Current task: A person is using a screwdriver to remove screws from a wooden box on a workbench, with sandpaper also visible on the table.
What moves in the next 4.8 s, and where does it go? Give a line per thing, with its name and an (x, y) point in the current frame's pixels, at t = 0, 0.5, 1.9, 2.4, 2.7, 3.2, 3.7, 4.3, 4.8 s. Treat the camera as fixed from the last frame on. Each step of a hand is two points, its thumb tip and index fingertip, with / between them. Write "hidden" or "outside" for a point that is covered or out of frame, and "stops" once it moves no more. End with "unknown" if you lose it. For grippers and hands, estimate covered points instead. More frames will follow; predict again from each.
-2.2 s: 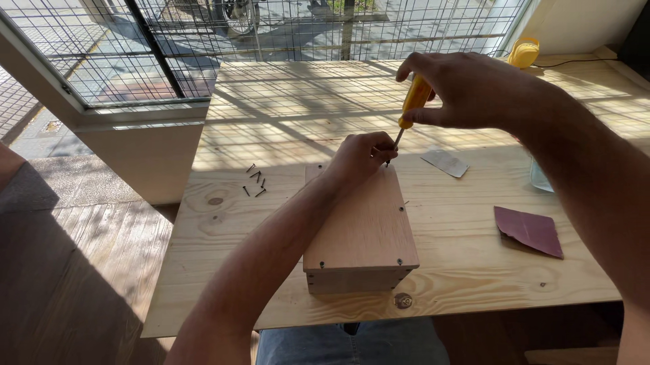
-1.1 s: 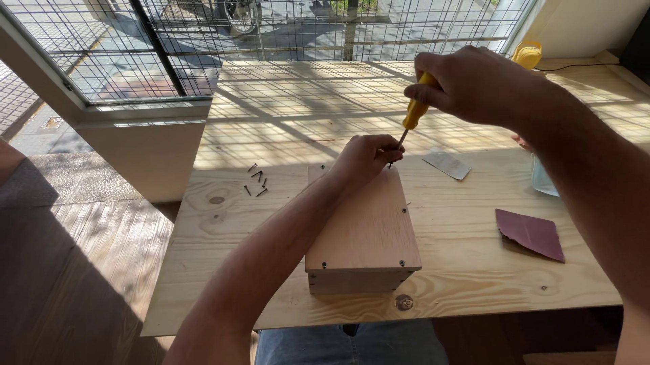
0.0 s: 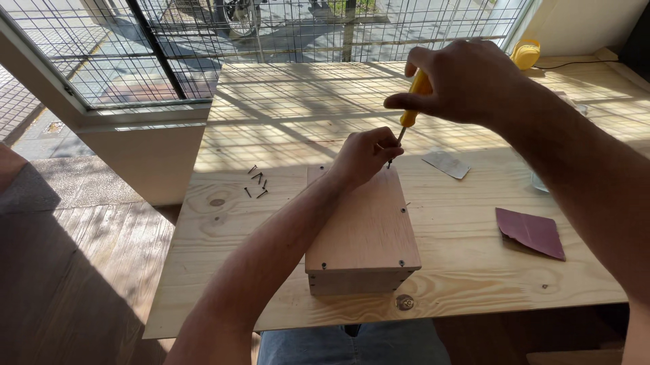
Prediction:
yellow-handled screwdriver: (410, 114) (413, 115) (416, 113) (474, 162) (437, 179) (441, 210) (452, 193) (381, 183) (350, 185)
wooden box: (363, 230) (363, 230) (363, 230) (363, 230) (363, 230) (359, 226) (378, 229) (368, 228) (368, 228)
dark metal screw: (389, 165) (388, 165) hidden hidden hidden (262, 188) stops
dark metal screw: (322, 167) (322, 167) (322, 167) (322, 167) (322, 167) (322, 167) (323, 218) (333, 233) (333, 233)
left hand: (400, 150)/(393, 153) (400, 153)/(403, 150) (391, 162)/(395, 160) (291, 149)/(292, 149) (271, 183)/(269, 178) (308, 173)/(311, 190) (325, 229)/(323, 224) (320, 189)/(337, 195) (337, 209)/(346, 206)
right hand: (389, 105)/(420, 76) (398, 88)/(439, 89) (412, 118)/(419, 75) (505, 138)/(515, 127) (457, 166)/(457, 168) (475, 214)/(473, 207) (485, 202)/(484, 199) (394, 158)/(403, 140) (345, 159)/(352, 138)

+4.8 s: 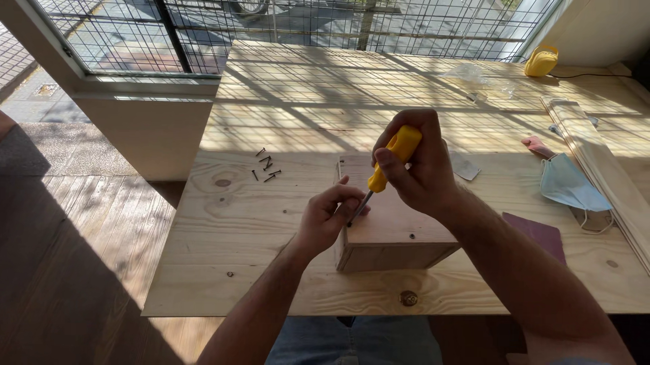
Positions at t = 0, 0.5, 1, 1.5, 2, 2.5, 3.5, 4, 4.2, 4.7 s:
yellow-handled screwdriver: (382, 176) (367, 178) (379, 182) (361, 178) (370, 185) (368, 185) (372, 172) (381, 174) stops
left hand: (356, 200)/(365, 198) (353, 190)/(389, 192) (352, 203)/(381, 223) (350, 199)/(375, 195) (355, 210)/(372, 206) (355, 210)/(367, 212) (363, 215)/(358, 212) (368, 219)/(359, 213) (355, 218)/(362, 209) (357, 217)/(364, 210)
right hand: (380, 149)/(389, 127) (360, 170)/(347, 132) (372, 131)/(369, 182) (358, 161)/(345, 121) (373, 177)/(356, 144) (373, 187)/(365, 147) (344, 181)/(360, 132) (350, 175)/(367, 135) (369, 176)/(368, 113) (372, 172)/(363, 124)

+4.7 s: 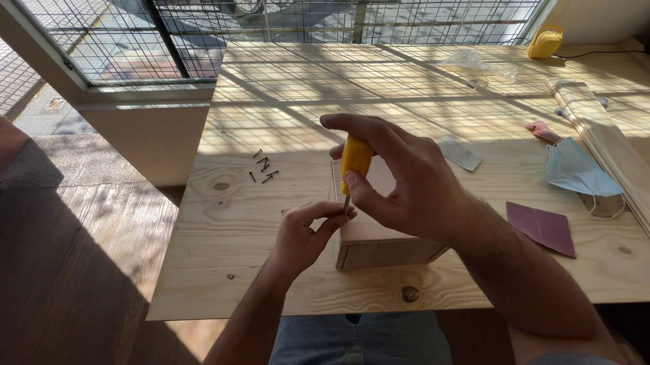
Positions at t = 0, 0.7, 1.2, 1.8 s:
right hand: (348, 171)/(332, 123) (330, 179)/(318, 132) (343, 175)/(334, 116) (330, 171)/(333, 129)

